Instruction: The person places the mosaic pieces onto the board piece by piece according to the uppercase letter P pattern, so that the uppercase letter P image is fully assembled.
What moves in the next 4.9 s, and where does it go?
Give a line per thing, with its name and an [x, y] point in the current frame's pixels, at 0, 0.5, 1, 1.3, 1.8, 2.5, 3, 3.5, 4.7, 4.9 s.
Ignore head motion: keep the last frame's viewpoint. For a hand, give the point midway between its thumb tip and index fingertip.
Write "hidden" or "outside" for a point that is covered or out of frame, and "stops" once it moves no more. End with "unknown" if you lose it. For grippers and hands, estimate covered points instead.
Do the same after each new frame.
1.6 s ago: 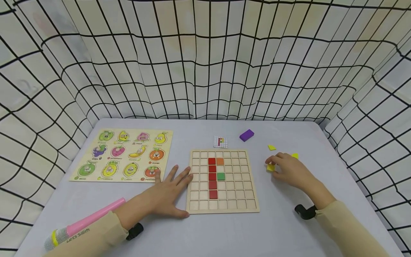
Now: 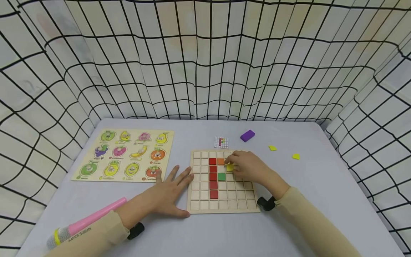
yellow triangle tile: [272, 148] [272, 148] [272, 148] [272, 148] [272, 148] [272, 148] [267, 149] [258, 151] [229, 161] [228, 162]
right hand: [222, 167] [221, 167] [230, 160] [244, 153] [259, 147] [264, 148] [260, 149] [250, 152] [224, 159] [222, 160]

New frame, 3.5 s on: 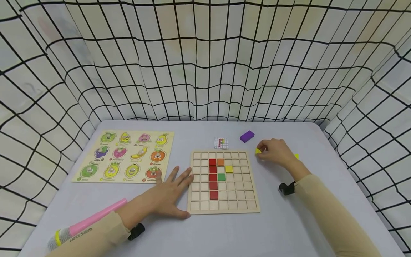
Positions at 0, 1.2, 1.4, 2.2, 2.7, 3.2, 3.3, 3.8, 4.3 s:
yellow triangle tile: [258, 151] [229, 162] stops
yellow triangle tile: [297, 156] [297, 156] [297, 156] [297, 156] [297, 156] [294, 157] [292, 158] [279, 163] [256, 167]
right hand: [250, 152] [224, 160] [221, 161] [228, 158] [256, 154] [284, 157] [284, 158] [269, 162] [249, 165]

